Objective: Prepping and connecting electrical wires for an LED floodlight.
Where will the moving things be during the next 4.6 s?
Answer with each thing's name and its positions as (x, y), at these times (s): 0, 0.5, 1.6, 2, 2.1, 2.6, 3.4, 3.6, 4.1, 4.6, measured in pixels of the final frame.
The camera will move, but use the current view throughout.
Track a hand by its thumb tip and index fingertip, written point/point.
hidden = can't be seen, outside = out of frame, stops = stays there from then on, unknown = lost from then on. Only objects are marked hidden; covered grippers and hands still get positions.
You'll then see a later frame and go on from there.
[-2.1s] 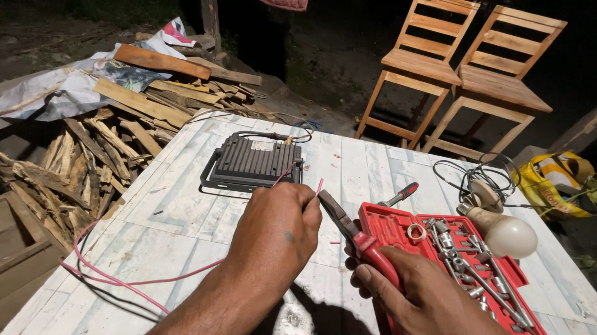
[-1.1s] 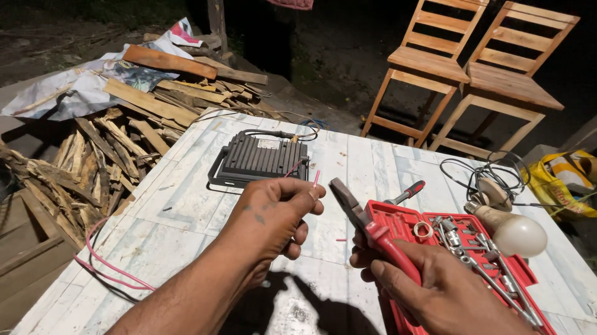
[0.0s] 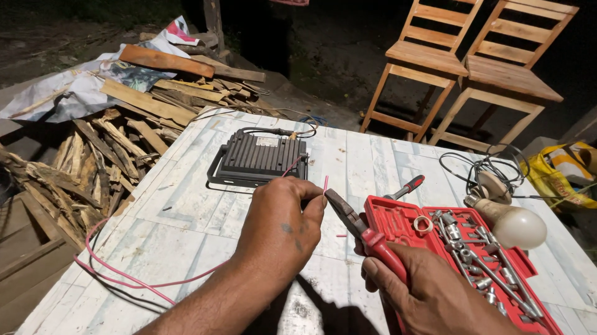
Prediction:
red-handled pliers: (370, 238) (381, 250) (398, 241) (371, 237) (368, 236) (369, 239) (370, 240) (372, 240) (370, 222) (359, 207)
pink electrical wire: (131, 277) (114, 272) (109, 275) (110, 276) (108, 277) (110, 277) (114, 273) (113, 274) (109, 275) (107, 268)
left hand: (324, 200)/(322, 196) (317, 216)/(311, 227) (327, 194)/(327, 200) (314, 186)/(320, 211) (314, 187)/(320, 213) (315, 191)/(319, 220) (317, 196)/(317, 221) (318, 197)/(316, 223) (303, 169)/(309, 188) (309, 160)/(314, 186)
right hand: (362, 268)/(371, 277) (385, 274)/(391, 273) (398, 278)/(387, 271) (367, 276)/(352, 268) (364, 276)/(351, 269) (363, 271)/(354, 276) (367, 276)/(365, 286) (368, 274)/(372, 286) (367, 257)/(355, 260) (355, 238)/(341, 238)

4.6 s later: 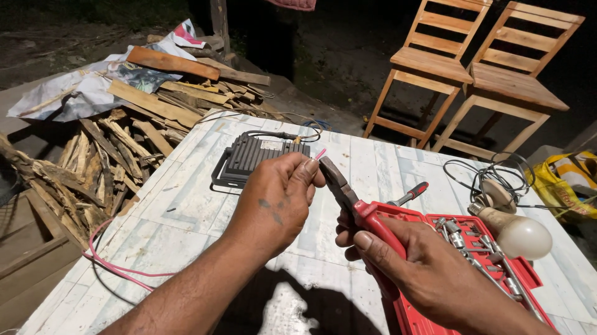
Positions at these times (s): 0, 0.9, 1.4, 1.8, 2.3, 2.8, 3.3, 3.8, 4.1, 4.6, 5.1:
red-handled pliers: (363, 210) (370, 215) (377, 223) (386, 213) (370, 174) (376, 160) (391, 148) (386, 152) (372, 176) (391, 190) (405, 185)
pink electrical wire: (117, 267) (118, 267) (112, 268) (99, 268) (114, 272) (128, 265) (144, 260) (144, 280) (144, 266) (133, 273) (141, 286)
left hand: (314, 163)/(319, 189) (322, 169)/(322, 199) (326, 173)/(325, 206) (323, 184)/(328, 210) (347, 228)/(348, 244) (347, 208)/(356, 217) (384, 201)/(405, 213) (368, 210)/(378, 224) (368, 208)/(379, 217) (345, 187)/(355, 194) (358, 208)/(355, 215)
right hand: (359, 240)/(344, 241) (368, 248)/(358, 249) (375, 258)/(371, 253) (385, 240)/(385, 224) (357, 195)/(368, 224) (367, 186)/(355, 194) (394, 180)/(355, 171) (371, 183)/(372, 207) (383, 188)/(368, 207) (381, 216)/(372, 223) (387, 217)/(377, 220)

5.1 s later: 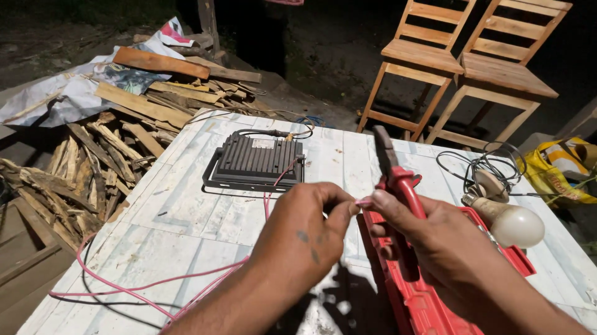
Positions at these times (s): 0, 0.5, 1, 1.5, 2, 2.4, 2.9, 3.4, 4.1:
red-handled pliers: (397, 177) (429, 82) (529, 166) (437, 161) (401, 154) (388, 158) (390, 222) (385, 224) (381, 228)
pink electrical wire: (131, 292) (305, 174) (291, 218) (195, 228) (172, 240) (173, 243) (155, 278) (149, 281) (149, 280)
left hand: (350, 202)/(348, 209) (294, 171)/(295, 203) (257, 235)/(239, 259) (327, 183)/(293, 157) (391, 204)/(409, 223) (378, 187)/(390, 198) (350, 180)/(354, 182) (349, 187)/(344, 198) (347, 192)/(344, 202)
right hand: (380, 210)/(370, 213) (423, 107)/(406, 114) (549, 140)/(531, 144) (429, 177)/(421, 189) (401, 180)/(385, 179) (380, 181)/(368, 188) (393, 249)/(382, 257) (387, 252)/(380, 264) (376, 258)/(380, 270)

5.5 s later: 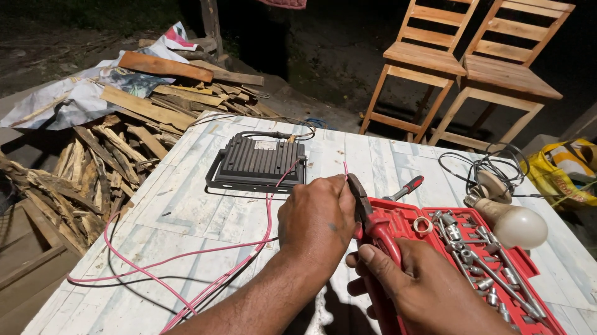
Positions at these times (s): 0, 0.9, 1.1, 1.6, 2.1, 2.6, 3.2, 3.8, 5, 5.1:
red-handled pliers: (373, 226) (370, 221) (376, 221) (387, 216) (418, 238) (451, 277) (424, 253) (396, 243) (396, 218) (401, 222)
pink electrical wire: (154, 277) (156, 275) (156, 276) (140, 271) (208, 294) (208, 289) (115, 270) (135, 279) (257, 245) (253, 245)
left hand: (350, 187)/(348, 204) (345, 186)/(343, 203) (342, 186)/(338, 199) (349, 174)/(339, 187) (345, 200)/(343, 212) (357, 226)/(369, 239) (363, 201)/(365, 225) (345, 186)/(344, 191) (318, 188)/(326, 186) (323, 185)/(335, 183)
right hand: (363, 254)/(367, 275) (360, 247)/(364, 270) (368, 243)/(378, 266) (383, 243)/(396, 256) (428, 265)/(431, 268) (479, 302)/(464, 302) (442, 268)/(443, 302) (400, 271)/(392, 285) (403, 241)/(425, 264) (416, 244)/(436, 273)

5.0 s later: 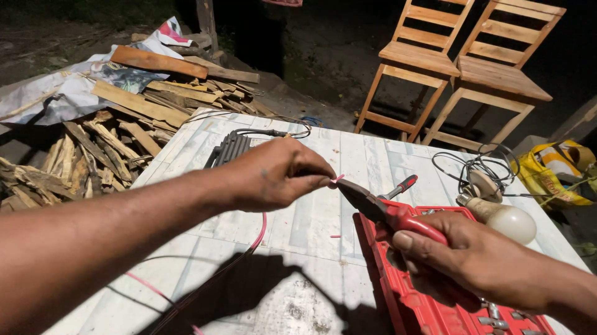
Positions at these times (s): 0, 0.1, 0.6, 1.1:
red-handled pliers: (394, 217) (399, 222) (433, 198) (386, 159)
pink electrical wire: (256, 244) (252, 244) (239, 260) (106, 267)
left hand: (317, 188)/(325, 185) (322, 184)/(334, 182) (334, 170)/(343, 194) (348, 193)/(355, 214)
right hand: (401, 240)/(422, 263) (414, 243)/(433, 271) (437, 202)/(432, 232) (374, 194)/(386, 216)

